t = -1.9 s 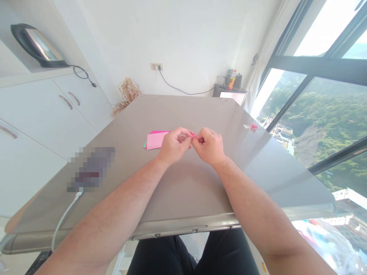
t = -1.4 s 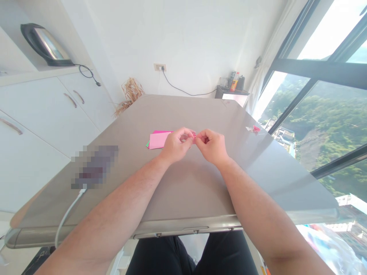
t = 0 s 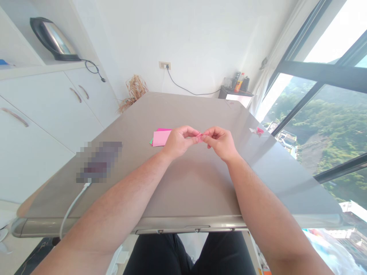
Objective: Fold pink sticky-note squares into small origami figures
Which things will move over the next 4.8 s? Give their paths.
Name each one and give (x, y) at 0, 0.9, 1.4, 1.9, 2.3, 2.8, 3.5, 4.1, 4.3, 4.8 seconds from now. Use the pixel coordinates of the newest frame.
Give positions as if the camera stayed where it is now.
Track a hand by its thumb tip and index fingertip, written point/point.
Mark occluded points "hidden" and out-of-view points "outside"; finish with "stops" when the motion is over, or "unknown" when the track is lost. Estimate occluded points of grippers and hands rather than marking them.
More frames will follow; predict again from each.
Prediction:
folded pink paper: (200, 137) (200, 141) (201, 145) (201, 146) (201, 148) (201, 137) (198, 136) (198, 134) (197, 136) (190, 128)
left hand: (203, 139)/(199, 137) (200, 138)/(200, 140) (201, 141)/(199, 144) (198, 143)/(196, 147) (199, 144)/(197, 148) (199, 133)/(207, 133) (199, 133)/(201, 127) (202, 138)/(200, 132) (202, 140)/(199, 136) (190, 126)/(190, 124)
right hand: (200, 136)/(203, 137) (203, 137)/(203, 140) (205, 141)/(204, 145) (203, 143)/(202, 147) (204, 144)/(204, 148) (206, 133)/(208, 136) (202, 136)/(203, 134) (200, 136)/(202, 137) (200, 136)/(202, 139) (202, 134)/(200, 135)

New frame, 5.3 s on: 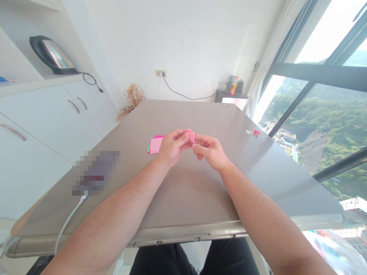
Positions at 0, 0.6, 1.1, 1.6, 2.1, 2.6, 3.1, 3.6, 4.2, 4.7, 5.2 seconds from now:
left hand: (190, 134)/(191, 132) (197, 136)/(195, 134) (197, 137)/(194, 133) (194, 135)/(193, 136) (194, 136)/(193, 138) (194, 135)/(193, 140) (196, 135)/(193, 140) (193, 134)/(193, 129) stops
right hand: (194, 147)/(187, 140) (197, 135)/(196, 141) (198, 135)/(197, 141) (197, 135)/(198, 140) (198, 134)/(198, 139) (198, 133)/(195, 137) (198, 133)/(195, 140) (193, 138)/(194, 141) (193, 137)/(197, 136) (198, 140)/(196, 139) (196, 140)/(196, 138)

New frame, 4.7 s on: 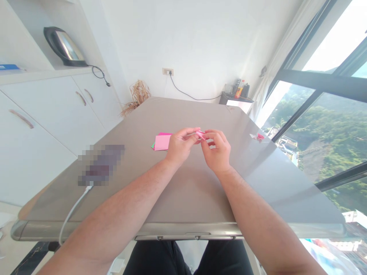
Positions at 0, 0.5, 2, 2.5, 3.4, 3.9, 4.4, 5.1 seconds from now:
folded pink paper: (200, 134) (198, 134) (200, 139) (200, 139) (200, 142) stops
left hand: (201, 133)/(201, 130) (200, 135)/(198, 128) (204, 138)/(200, 137) (202, 137)/(200, 138) (208, 148)/(203, 145) (203, 143)/(200, 142) (198, 139)/(196, 136) (200, 141)/(196, 145)
right hand: (204, 140)/(202, 138) (202, 139)/(203, 138) (201, 138)/(204, 138) (202, 138)/(204, 139) (203, 140)/(204, 143) (201, 139)/(204, 141) (200, 143)/(203, 148) (199, 143)/(201, 147)

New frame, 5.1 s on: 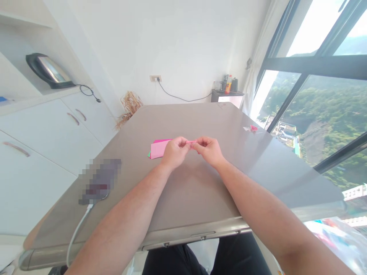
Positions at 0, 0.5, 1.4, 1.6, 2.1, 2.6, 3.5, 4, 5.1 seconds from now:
left hand: (193, 143)/(190, 147) (193, 146)/(188, 139) (194, 145)/(192, 149) (194, 145)/(192, 148) (195, 143)/(195, 148) (194, 144)/(195, 149) (191, 140)/(190, 143) stops
right hand: (192, 145)/(195, 148) (195, 145)/(193, 141) (195, 145)/(197, 145) (196, 144)/(198, 146) (196, 144)/(197, 147) (196, 144)/(194, 148) (194, 149)/(188, 149) (198, 139)/(197, 142) (196, 142)/(197, 145)

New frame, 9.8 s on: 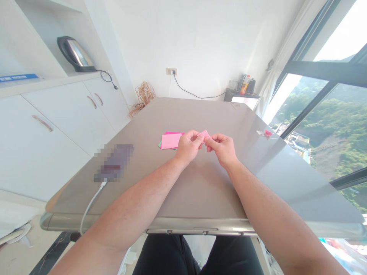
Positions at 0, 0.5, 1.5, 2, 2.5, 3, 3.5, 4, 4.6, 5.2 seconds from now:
left hand: (204, 137)/(203, 141) (205, 138)/(204, 141) (201, 135)/(201, 140) (202, 138)/(202, 132) (205, 141)/(204, 140) (204, 142)/(202, 138) (205, 139)/(202, 139) (207, 140)/(203, 136) (207, 140)/(202, 139) (208, 140)/(203, 140)

